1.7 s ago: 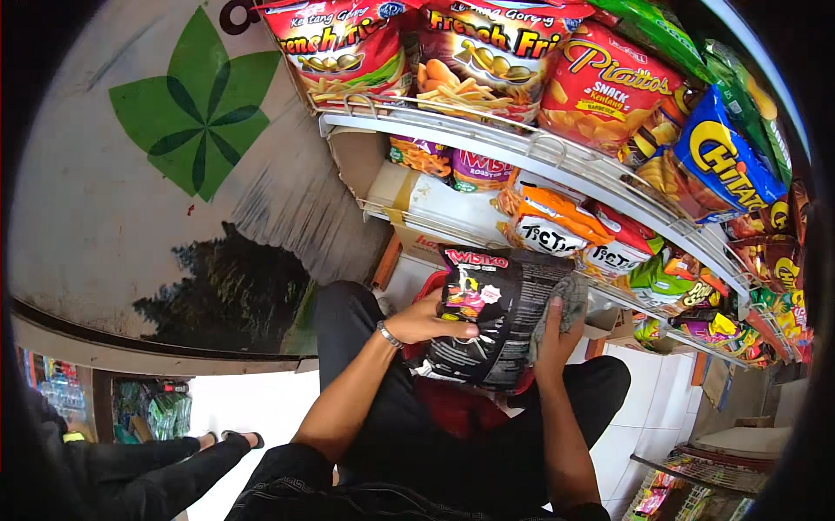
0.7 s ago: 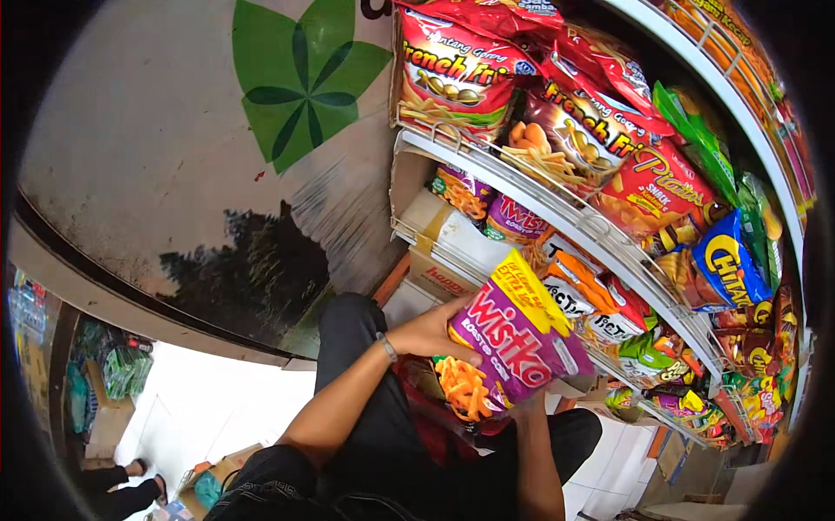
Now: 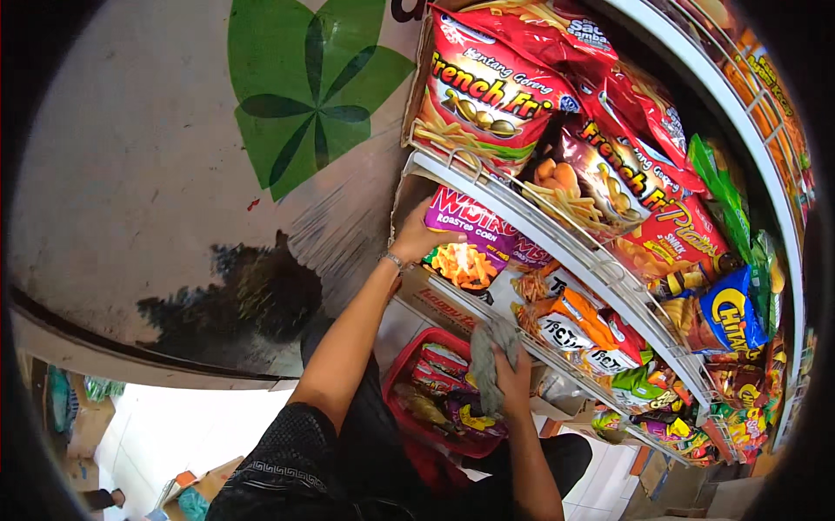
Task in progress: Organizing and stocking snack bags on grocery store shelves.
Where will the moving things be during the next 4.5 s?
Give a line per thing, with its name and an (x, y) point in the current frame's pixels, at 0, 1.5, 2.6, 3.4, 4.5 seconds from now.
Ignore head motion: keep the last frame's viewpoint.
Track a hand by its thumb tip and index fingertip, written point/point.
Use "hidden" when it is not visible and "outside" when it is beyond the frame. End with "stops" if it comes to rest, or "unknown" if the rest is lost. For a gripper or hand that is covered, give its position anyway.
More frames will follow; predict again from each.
purple Twistko snack bag: (466, 237) (452, 223) (467, 225) (469, 237) (469, 237)
purple Twistko snack bag: (475, 418) (475, 418) (475, 418) (473, 412) (485, 378)
grey cleaning cloth: (492, 358) (467, 295) (493, 268) (526, 402) (517, 396)
left hand: (466, 239)/(453, 205) (476, 250)/(473, 210) (477, 228)/(440, 184) (457, 420)/(470, 402) (471, 319)/(474, 319)
right hand: (493, 347)/(500, 331) (454, 283)/(493, 241) (490, 254)/(529, 235) (533, 409)/(547, 396) (521, 385)/(516, 367)

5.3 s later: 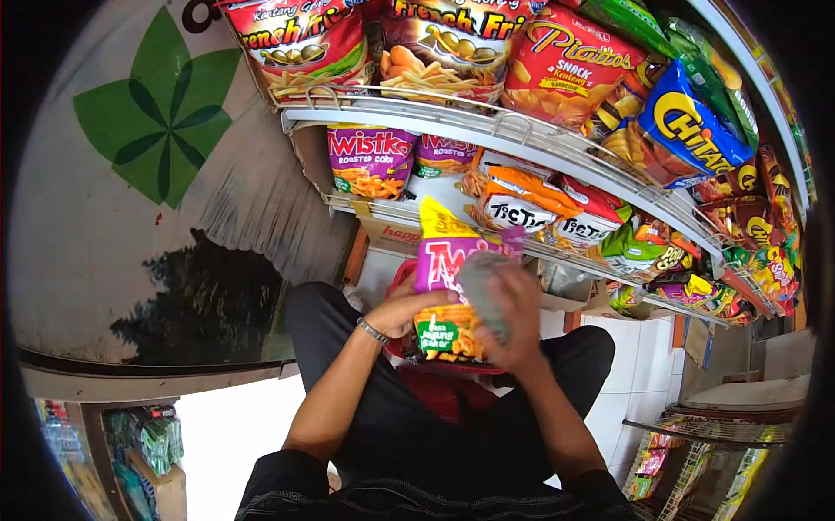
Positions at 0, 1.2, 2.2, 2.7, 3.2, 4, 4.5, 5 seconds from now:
purple Twistko snack bag: (457, 287) (450, 281) (452, 274) (464, 280) (449, 298) (433, 293) (387, 262) (423, 282)
grey cleaning cloth: (484, 292) (504, 268) (487, 277) (487, 305) (486, 327) (505, 265) (462, 286) (486, 278)
left hand: (448, 294)/(454, 279) (441, 283)/(442, 262) (432, 263)/(439, 257) (430, 267)/(444, 264) (440, 271)/(435, 257) (426, 269)/(458, 266) (406, 268)/(418, 254) (395, 252)/(429, 249)
right hand: (477, 323)/(492, 281) (497, 285)/(511, 259) (485, 297)/(496, 270) (509, 281)/(485, 277) (499, 284)/(471, 279) (502, 277)/(512, 251) (459, 322)/(470, 286) (478, 283)/(483, 257)

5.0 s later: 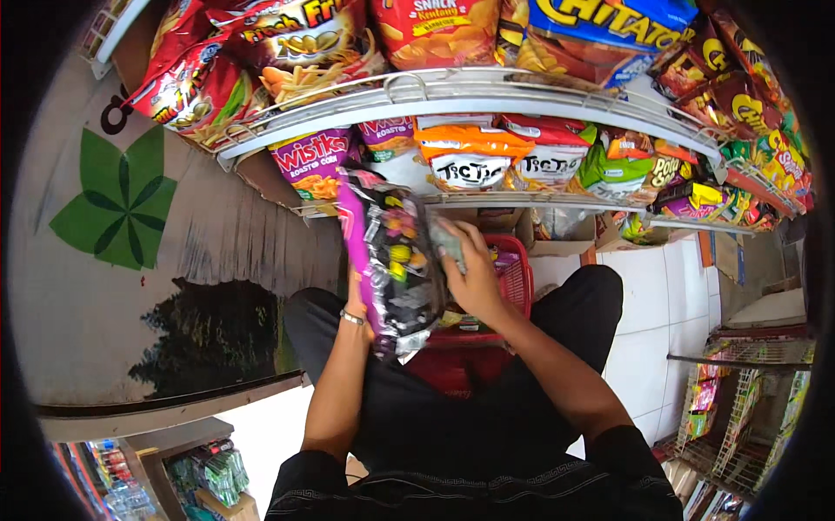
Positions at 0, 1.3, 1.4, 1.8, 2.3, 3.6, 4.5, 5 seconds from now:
purple Twistko snack bag: (391, 264) (393, 176) (396, 171) (386, 156) (387, 153) (387, 145) (377, 148) (387, 149)
grey cleaning cloth: (446, 244) (422, 261) (418, 253) (417, 233) (406, 222) (371, 208) (371, 211) (379, 210)
left hand: (353, 244)/(388, 231) (353, 200)/(336, 170) (331, 179)/(327, 168) (348, 173)/(289, 149) (339, 170)/(284, 154) (367, 174)/(362, 147) (358, 169)/(336, 138) (352, 171)/(325, 137)
right hand: (439, 252)/(436, 224) (394, 224)/(406, 200) (397, 214)/(411, 194) (405, 191)/(418, 175) (406, 179)/(419, 166) (360, 169)/(351, 137) (364, 174)/(356, 129) (361, 171)/(362, 126)

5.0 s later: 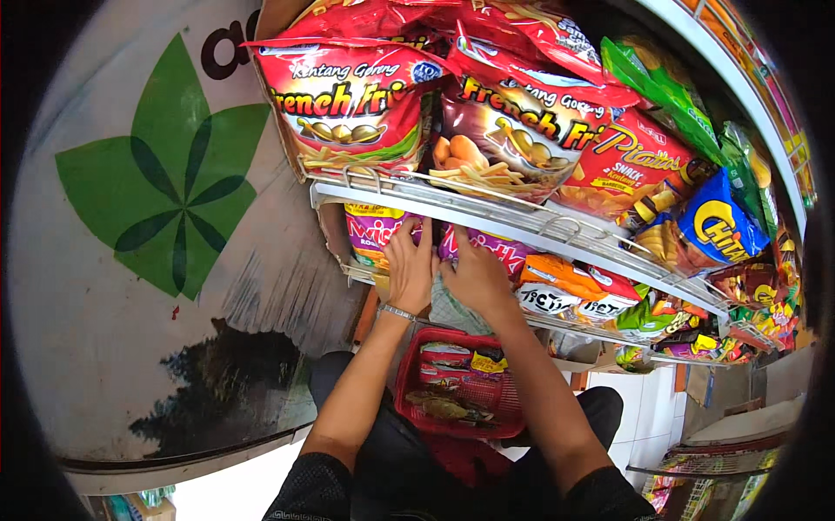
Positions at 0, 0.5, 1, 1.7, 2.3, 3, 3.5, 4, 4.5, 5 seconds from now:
purple Twistko snack bag: (489, 362) (489, 362) (489, 362) (489, 362) (495, 374) (532, 392) (489, 383) (499, 350) (489, 364) (512, 373)
grey cleaning cloth: (451, 306) (452, 315) (456, 314) (548, 413) (557, 404) (591, 356) (574, 369) (555, 383) (524, 347) (499, 387)
left hand: (431, 255)/(424, 212) (421, 250)/(349, 217) (427, 253)/(375, 209) (481, 372)/(477, 358) (485, 365)/(483, 361) (516, 334)/(510, 331) (466, 311)/(457, 296) (470, 355)/(476, 342) (476, 381)/(478, 347) (482, 384)/(488, 366)
right hand: (447, 262)/(462, 217) (464, 286)/(507, 248) (460, 283)/(498, 240) (528, 407)/(535, 392) (545, 396)/(557, 370) (584, 361)/(582, 343) (513, 400)/(517, 365) (575, 342)/(568, 345) (492, 389)/(486, 361) (500, 407)/(506, 379)

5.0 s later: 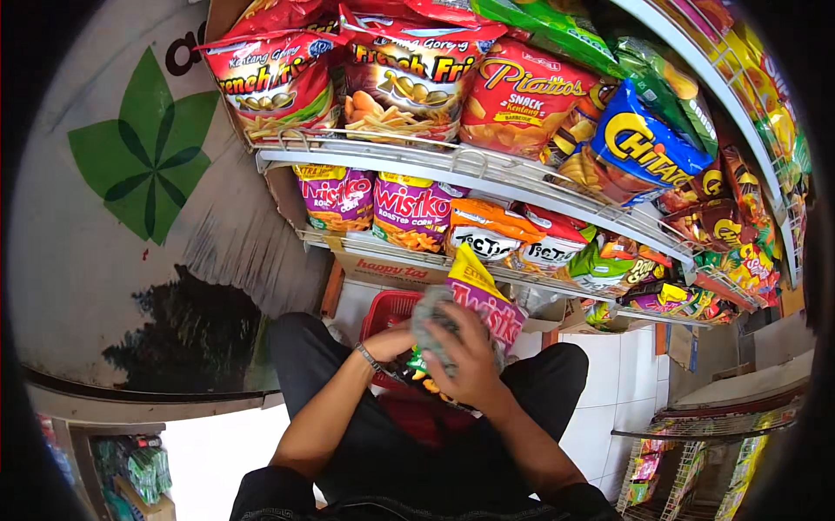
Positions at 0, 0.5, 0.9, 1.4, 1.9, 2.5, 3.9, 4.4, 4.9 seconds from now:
purple Twistko snack bag: (467, 326) (443, 328) (443, 316) (432, 319) (425, 323) (426, 317) (418, 304) (420, 303) (416, 292)
grey cleaning cloth: (437, 326) (509, 305) (418, 332) (505, 313) (495, 310) (462, 330) (492, 321) (447, 390) (452, 335)
left hand: (433, 333)/(442, 318) (426, 333)/(434, 322) (413, 319)/(424, 313) (410, 316)/(415, 312) (405, 322)/(411, 304) (400, 310)/(412, 311) (382, 309)/(382, 287) (388, 296)/(390, 278) (391, 301)/(399, 286)
right hand: (440, 347)/(443, 317) (496, 300)/(508, 287) (423, 359)/(417, 335) (492, 317)/(502, 302) (481, 313)/(494, 297) (454, 347)/(463, 327) (485, 318)/(488, 304) (466, 313)/(436, 315) (438, 357)/(454, 319)

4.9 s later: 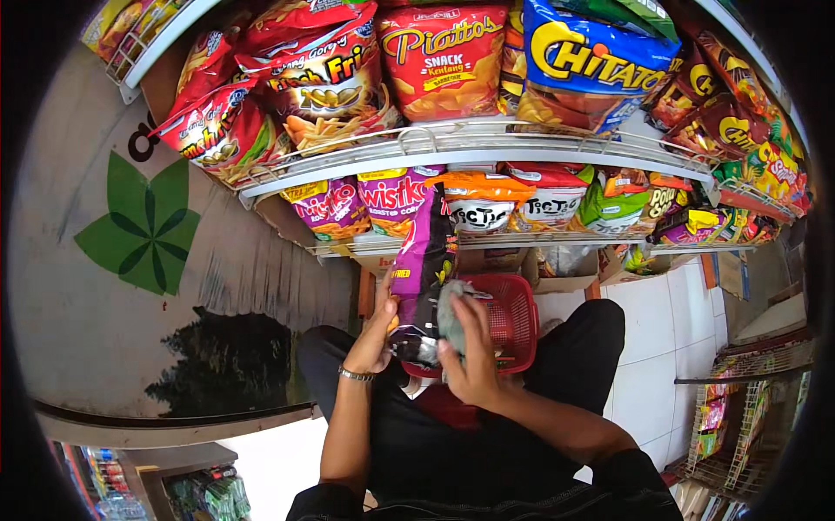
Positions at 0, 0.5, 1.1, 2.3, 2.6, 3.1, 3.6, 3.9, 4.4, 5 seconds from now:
purple Twistko snack bag: (420, 280) (427, 301) (432, 301) (419, 292) (418, 287) (441, 309) (423, 269) (404, 260) (334, 235) (318, 221)
grey cleaning cloth: (453, 317) (469, 263) (443, 278) (475, 276) (489, 299) (520, 300) (493, 338) (480, 312) (414, 263) (397, 273)
left hand: (386, 296)/(400, 278) (385, 339)/(414, 310) (382, 325)/(420, 296) (361, 308)/(396, 289) (371, 299)/(405, 283) (413, 353)/(416, 286) (439, 347)/(413, 277) (330, 345)/(299, 328) (330, 278)/(320, 266) (317, 240)/(313, 231)
right hand: (444, 341)/(450, 300) (460, 298)/(462, 263) (439, 323)/(430, 290) (469, 309)/(467, 283) (486, 312)/(492, 288) (534, 262)/(527, 252) (464, 295)/(466, 266) (443, 256)/(443, 237) (368, 207)/(374, 202) (362, 258)/(370, 206)

